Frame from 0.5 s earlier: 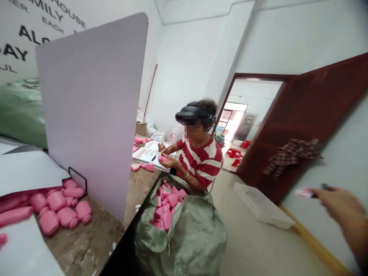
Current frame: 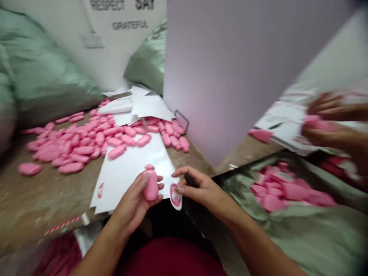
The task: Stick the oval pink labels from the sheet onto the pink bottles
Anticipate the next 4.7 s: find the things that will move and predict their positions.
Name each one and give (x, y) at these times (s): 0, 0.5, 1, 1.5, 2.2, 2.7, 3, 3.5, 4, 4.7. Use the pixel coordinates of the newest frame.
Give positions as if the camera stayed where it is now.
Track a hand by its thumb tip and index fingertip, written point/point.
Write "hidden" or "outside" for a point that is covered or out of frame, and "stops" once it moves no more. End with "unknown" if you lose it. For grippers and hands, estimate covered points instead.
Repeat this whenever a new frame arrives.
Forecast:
pink plastic bottle: (150, 184) (123, 184) (128, 181) (131, 185) (132, 186) (133, 185) (133, 185) (133, 185) (132, 185) (131, 181)
oval pink label: (176, 196) (136, 185) (140, 186) (140, 185) (133, 189) (134, 187) stops
small black-handled tool: (190, 180) (150, 176) (152, 175) (153, 174) (146, 177) stops
left hand: (153, 175)/(153, 171) (136, 181)/(127, 173) (139, 179)/(131, 171) (123, 170)/(133, 171) (116, 175)/(135, 171) (118, 175)/(135, 171) (119, 175)/(136, 171) (120, 173)/(136, 171) (122, 172)/(135, 170) (135, 177)/(133, 169)
right hand: (176, 188)/(174, 178) (138, 180)/(139, 172) (137, 179)/(144, 183) (140, 176)/(144, 184) (133, 181)/(137, 188) (133, 180)/(138, 186) stops

